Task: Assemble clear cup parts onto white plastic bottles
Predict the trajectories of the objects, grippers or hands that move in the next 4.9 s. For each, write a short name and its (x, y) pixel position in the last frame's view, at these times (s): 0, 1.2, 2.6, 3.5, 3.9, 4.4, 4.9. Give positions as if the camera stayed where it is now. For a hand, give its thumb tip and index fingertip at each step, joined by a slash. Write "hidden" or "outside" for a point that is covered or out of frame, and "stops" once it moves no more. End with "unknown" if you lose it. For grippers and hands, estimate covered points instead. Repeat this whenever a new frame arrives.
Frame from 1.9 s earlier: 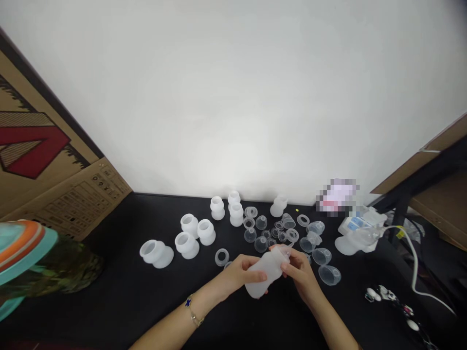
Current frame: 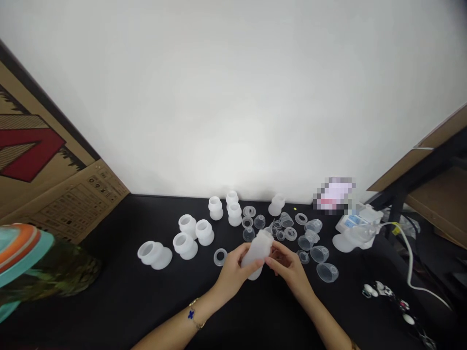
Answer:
clear dome cap: (305, 242) (305, 242) (305, 242) (305, 242) (303, 243) (305, 237) (291, 235)
right hand: (266, 258)/(263, 241) (261, 262)/(256, 248) (285, 240)/(282, 233) (305, 241)/(303, 230) (303, 243)/(300, 232) (299, 234)/(302, 224) (293, 237)/(297, 223)

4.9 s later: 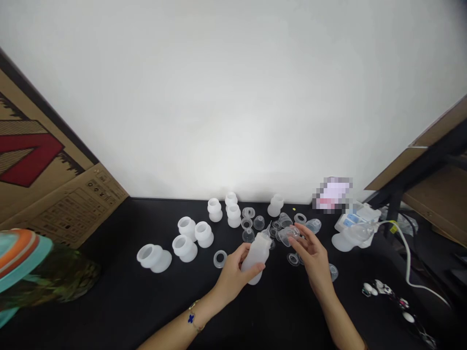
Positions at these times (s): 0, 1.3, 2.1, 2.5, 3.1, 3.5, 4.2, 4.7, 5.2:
white plastic bottle: (256, 257) (261, 265) (260, 264) (261, 265) (260, 265) (260, 264) (260, 266) stops
clear dome cap: (288, 235) (284, 237) (278, 242) (278, 242) (276, 242) (276, 242) (271, 239) stops
left hand: (265, 264)/(261, 252) (269, 275)/(265, 263) (268, 273)/(264, 260) (268, 273)/(265, 260) (268, 272)/(264, 260) (268, 272)/(264, 261) (267, 265)/(269, 253) (263, 264)/(266, 244) (263, 265)/(266, 246)
right hand: (291, 237)/(296, 223) (290, 237)/(289, 226) (283, 241)/(282, 230) (282, 243)/(280, 231) (281, 243)/(279, 232) (281, 243)/(278, 231) (278, 245)/(277, 228) (272, 254)/(274, 228) (273, 253)/(274, 229)

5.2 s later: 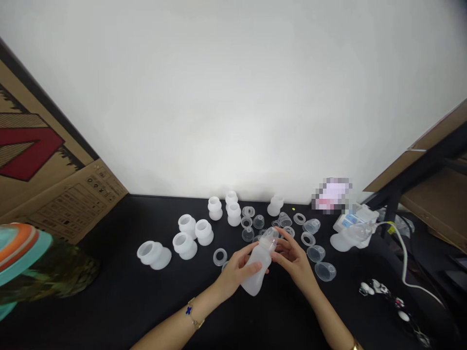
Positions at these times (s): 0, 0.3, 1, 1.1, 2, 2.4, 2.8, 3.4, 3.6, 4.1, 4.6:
left hand: (264, 263)/(267, 245) (264, 265)/(268, 245) (266, 270)/(265, 243) (266, 271)/(264, 243) (262, 271)/(259, 238) (265, 268)/(260, 240) (264, 271)/(259, 235) (264, 274)/(259, 238) (263, 271)/(257, 237) stops
right hand: (273, 252)/(275, 228) (278, 247)/(276, 228) (277, 247)/(276, 229) (277, 247)/(276, 229) (271, 246)/(275, 233) (270, 252)/(274, 229) (271, 255)/(273, 228) (271, 256)/(272, 229) (270, 257)/(272, 227) (254, 298)/(271, 232) (252, 298)/(271, 235)

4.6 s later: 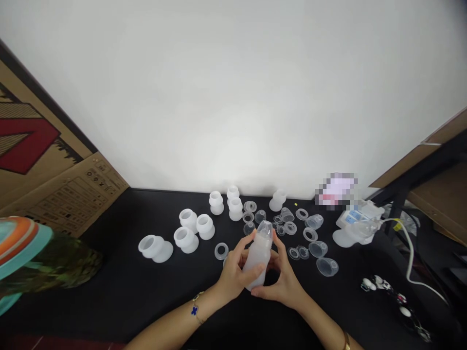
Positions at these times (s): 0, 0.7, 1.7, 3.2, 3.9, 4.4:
right hand: (254, 293)/(273, 231) (257, 286)/(271, 240) (256, 283)/(269, 238) (256, 284)/(268, 235) stops

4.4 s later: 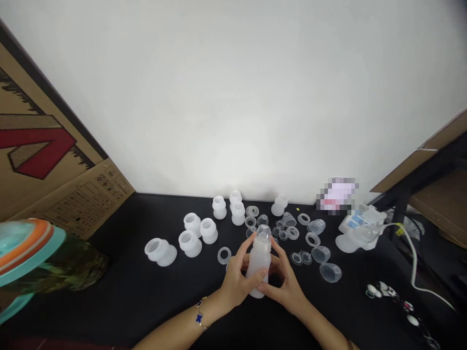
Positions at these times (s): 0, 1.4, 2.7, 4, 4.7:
white plastic bottle: (259, 266) (278, 255) (360, 260) stops
clear dome cap: (263, 235) (294, 236) (379, 246) (383, 254) (382, 254)
left hand: (266, 270)/(255, 233) (272, 272)/(264, 238) (270, 267)/(267, 246) (270, 272)/(273, 265) (268, 274)/(270, 272)
right hand: (259, 285)/(270, 236) (299, 237)/(296, 228) (372, 239)/(390, 242) (374, 236)/(394, 242) (277, 250)/(274, 251)

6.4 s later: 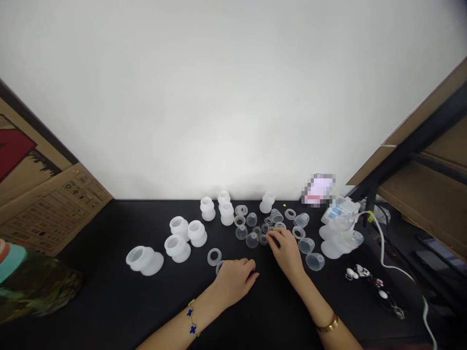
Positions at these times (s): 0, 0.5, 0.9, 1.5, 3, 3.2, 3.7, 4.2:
clear silicone nipple: (264, 238) (260, 254) (261, 254) (258, 250) stops
translucent screw ring: (298, 232) (298, 232) (298, 232) (298, 232) (299, 232) (299, 232) (300, 221) (277, 235)
left hand: (255, 274)/(252, 273) (253, 259)/(257, 250) (251, 257)/(255, 258) (249, 255)/(251, 255) stops
right hand: (269, 235)/(267, 236) (265, 243)/(266, 248) (265, 244)/(262, 245) (261, 249)/(257, 247) (302, 227)/(300, 228) (297, 232)/(299, 234) (299, 226)/(298, 229) (286, 229)/(281, 231)

